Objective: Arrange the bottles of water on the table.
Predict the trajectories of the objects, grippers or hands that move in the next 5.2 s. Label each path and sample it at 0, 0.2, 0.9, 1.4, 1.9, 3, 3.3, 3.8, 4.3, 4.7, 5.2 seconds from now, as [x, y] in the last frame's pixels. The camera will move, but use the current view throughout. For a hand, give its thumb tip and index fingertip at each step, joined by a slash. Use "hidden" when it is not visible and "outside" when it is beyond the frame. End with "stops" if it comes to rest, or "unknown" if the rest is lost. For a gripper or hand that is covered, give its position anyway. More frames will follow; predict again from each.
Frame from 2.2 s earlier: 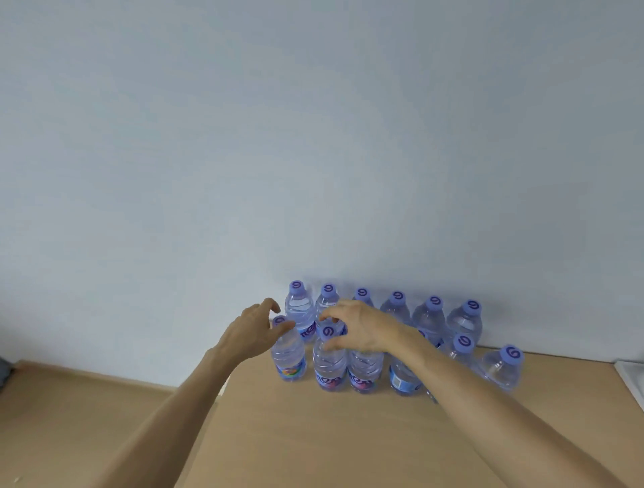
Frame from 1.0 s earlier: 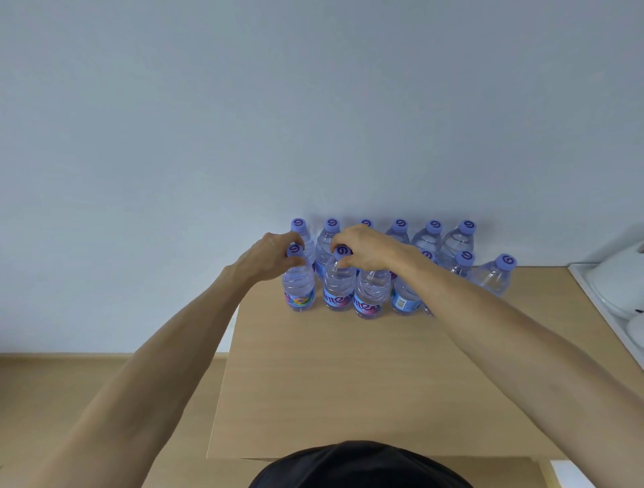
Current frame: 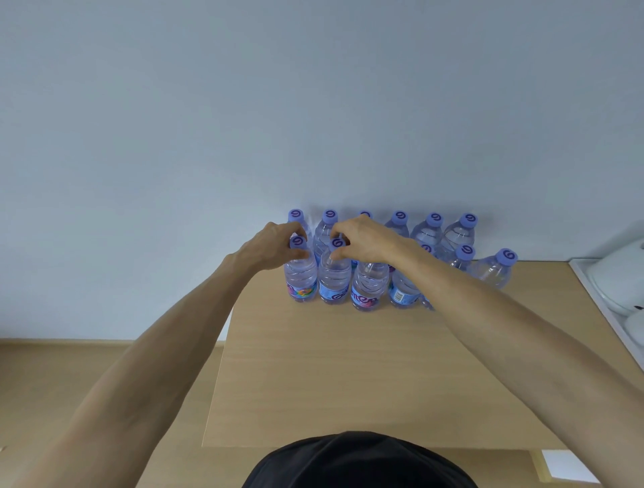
clear water bottle with blue cap: [335, 274] [338, 273] [340, 274] [336, 274] [337, 272] [352, 279] stops
clear water bottle with blue cap: [369, 281] [369, 281] [369, 281] [369, 281] [369, 281] [375, 279] [376, 276] [378, 276] stops
left hand: [307, 253]/[301, 241] [307, 254]/[300, 241] [301, 254]/[301, 242] [302, 254]/[301, 242] [301, 252]/[303, 242] [382, 253]/[378, 242] [382, 250]/[382, 235] [384, 250]/[377, 237] stops
right hand: [332, 255]/[335, 241] [338, 252]/[342, 243] [334, 250]/[353, 244] [331, 255]/[347, 246] [333, 255]/[345, 245] [423, 258]/[411, 249] [423, 258]/[409, 246] [428, 257]/[414, 239] [427, 253]/[412, 240] [423, 251]/[421, 245] [417, 249]/[412, 237]

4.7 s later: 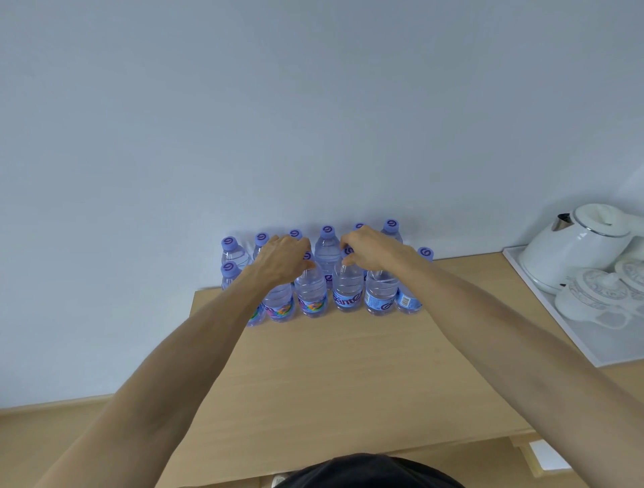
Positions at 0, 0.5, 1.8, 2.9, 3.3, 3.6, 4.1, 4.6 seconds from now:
clear water bottle with blue cap: [348, 282] [345, 281] [337, 284] [336, 285] [336, 285] [338, 290] stops
left hand: [312, 260]/[304, 249] [311, 260]/[305, 248] [303, 265]/[299, 260] [299, 268]/[299, 262] [303, 270]/[302, 261] [336, 265]/[332, 245] [396, 264]/[378, 252] [375, 258]/[371, 249]
right hand: [347, 260]/[347, 254] [342, 259]/[339, 248] [337, 264]/[333, 254] [329, 266]/[338, 251] [329, 268]/[335, 249] [362, 248]/[361, 236] [411, 268]/[411, 254] [407, 262]/[403, 252]

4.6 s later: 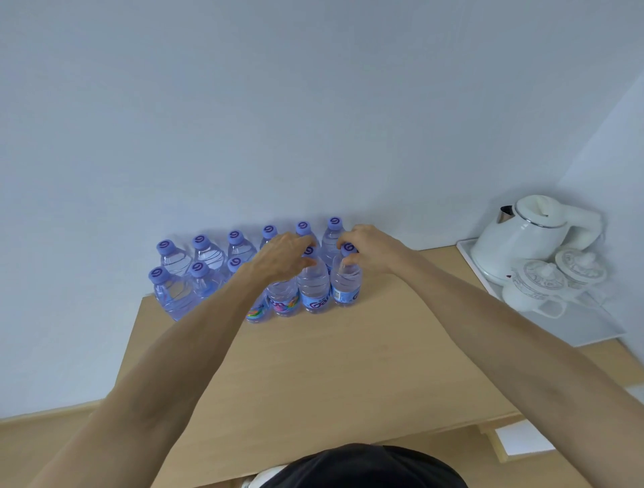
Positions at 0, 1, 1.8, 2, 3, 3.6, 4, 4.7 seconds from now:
left hand: [314, 257]/[312, 248] [317, 258]/[315, 246] [309, 255]/[317, 248] [317, 261]/[315, 244] [315, 259]/[313, 246] [316, 259]/[311, 248] [316, 259]/[311, 248] [299, 263]/[301, 247]

